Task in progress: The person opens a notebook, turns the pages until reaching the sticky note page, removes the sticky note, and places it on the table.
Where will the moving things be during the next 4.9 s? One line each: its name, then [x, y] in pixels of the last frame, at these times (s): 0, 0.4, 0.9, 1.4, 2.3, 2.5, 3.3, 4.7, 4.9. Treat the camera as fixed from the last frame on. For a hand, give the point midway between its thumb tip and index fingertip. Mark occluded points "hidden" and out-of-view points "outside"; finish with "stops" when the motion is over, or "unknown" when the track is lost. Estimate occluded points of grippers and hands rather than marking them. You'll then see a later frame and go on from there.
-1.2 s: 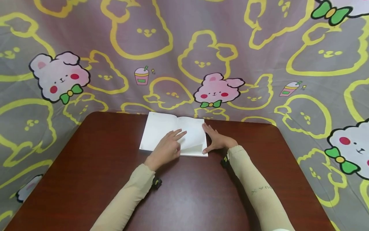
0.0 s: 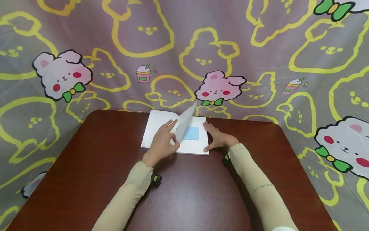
left hand: [174, 143] [171, 135] [167, 131] [153, 137] [144, 150] [144, 148] [171, 134] unknown

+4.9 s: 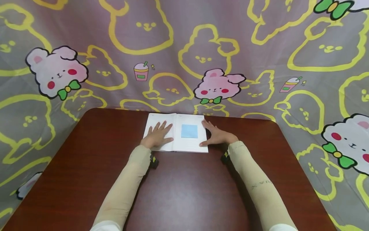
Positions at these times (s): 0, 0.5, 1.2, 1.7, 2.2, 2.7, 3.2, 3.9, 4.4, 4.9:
blue sticky note: [189, 131] [189, 131] [189, 131] [191, 128] [186, 128] [187, 128] [188, 127] [195, 124] [213, 118] [213, 122]
right hand: [201, 133] [192, 130] [183, 133] [186, 135] [186, 133] [186, 130] [188, 126] [197, 123] [215, 117] [214, 124]

